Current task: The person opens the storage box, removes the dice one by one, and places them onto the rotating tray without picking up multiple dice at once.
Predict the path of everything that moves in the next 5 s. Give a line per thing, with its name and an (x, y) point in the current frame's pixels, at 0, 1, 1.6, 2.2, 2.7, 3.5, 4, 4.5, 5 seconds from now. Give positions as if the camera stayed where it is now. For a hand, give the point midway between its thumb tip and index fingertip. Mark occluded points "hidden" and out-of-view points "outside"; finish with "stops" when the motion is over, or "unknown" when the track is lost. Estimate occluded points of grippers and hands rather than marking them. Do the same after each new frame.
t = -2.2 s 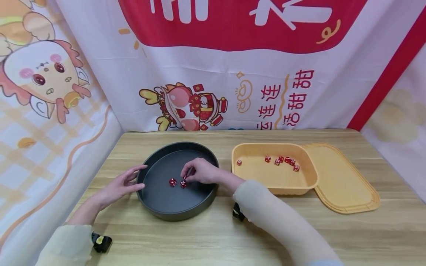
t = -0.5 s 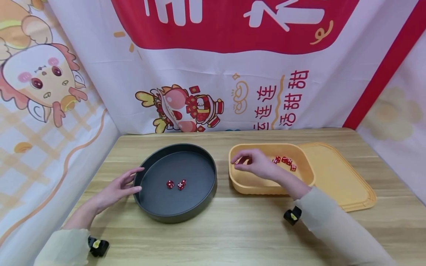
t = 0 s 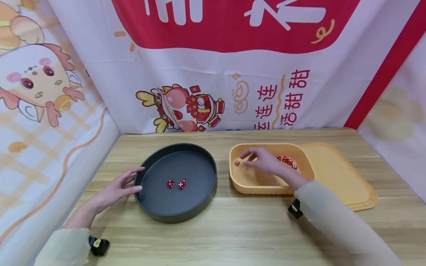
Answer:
red die with white dots: (237, 163) (239, 169) (240, 163) (226, 160) (196, 171) (177, 184) (173, 189) stops
right hand: (238, 162) (235, 171) (236, 164) (222, 161) (192, 170) (174, 184) (169, 186) (182, 177) (213, 174)

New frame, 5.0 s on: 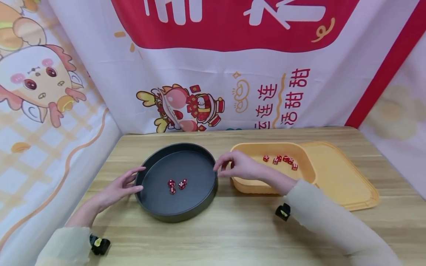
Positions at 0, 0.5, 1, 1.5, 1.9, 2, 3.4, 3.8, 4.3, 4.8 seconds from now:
red die with white dots: (266, 158) (266, 158) (266, 158) (265, 158) (264, 165) (264, 166) (250, 159) (233, 159) (203, 166) (181, 173)
right hand: (213, 173) (250, 165) (266, 162) (261, 160) (259, 166) (259, 168) (245, 161) (228, 162) (199, 167) (177, 174)

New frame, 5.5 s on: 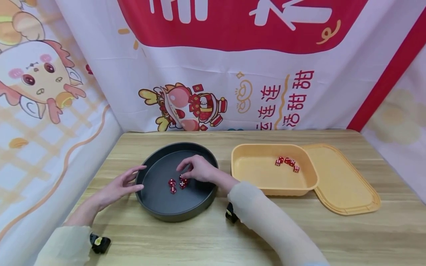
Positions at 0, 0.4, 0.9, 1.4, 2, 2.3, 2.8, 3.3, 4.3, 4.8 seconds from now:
red die with white dots: (278, 163) (278, 163) (278, 163) (278, 163) (278, 163) (278, 163) (276, 166) (275, 163) (230, 163) (206, 169)
right hand: (176, 173) (190, 167) (229, 167) (265, 164) (274, 163) (273, 163) (271, 167) (270, 164) (225, 164) (201, 169)

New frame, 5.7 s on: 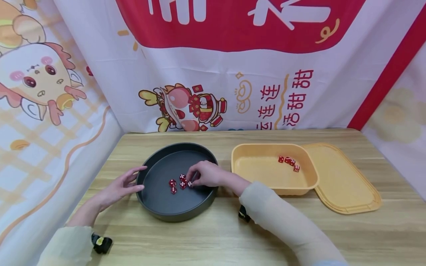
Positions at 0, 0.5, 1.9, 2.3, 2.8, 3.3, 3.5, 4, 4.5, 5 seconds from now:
red die with white dots: (281, 159) (281, 159) (281, 159) (281, 159) (276, 163) (275, 165) (273, 162) (252, 156) (219, 158) (194, 168)
right hand: (186, 182) (194, 177) (278, 164) (277, 162) (271, 164) (270, 165) (268, 163) (247, 157) (216, 159) (190, 168)

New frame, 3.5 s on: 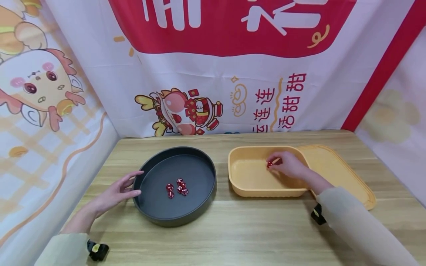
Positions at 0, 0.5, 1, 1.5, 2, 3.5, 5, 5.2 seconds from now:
red die with white dots: (269, 164) (247, 158) (216, 160) (190, 171) (185, 177) (185, 181) stops
right hand: (264, 165) (243, 159) (212, 162) (186, 171) (181, 176) (237, 173) (279, 165) (277, 163)

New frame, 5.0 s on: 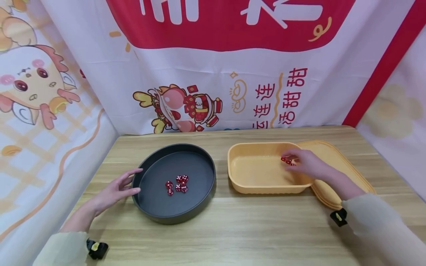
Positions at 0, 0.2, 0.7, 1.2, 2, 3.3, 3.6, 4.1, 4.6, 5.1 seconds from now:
red die with white dots: (284, 158) (284, 158) (280, 159) (273, 162) (269, 163) (185, 175) (176, 187) (177, 196) stops
right hand: (280, 163) (278, 160) (274, 160) (270, 163) (264, 165) (182, 175) (173, 187) (171, 192) (191, 177) (234, 167)

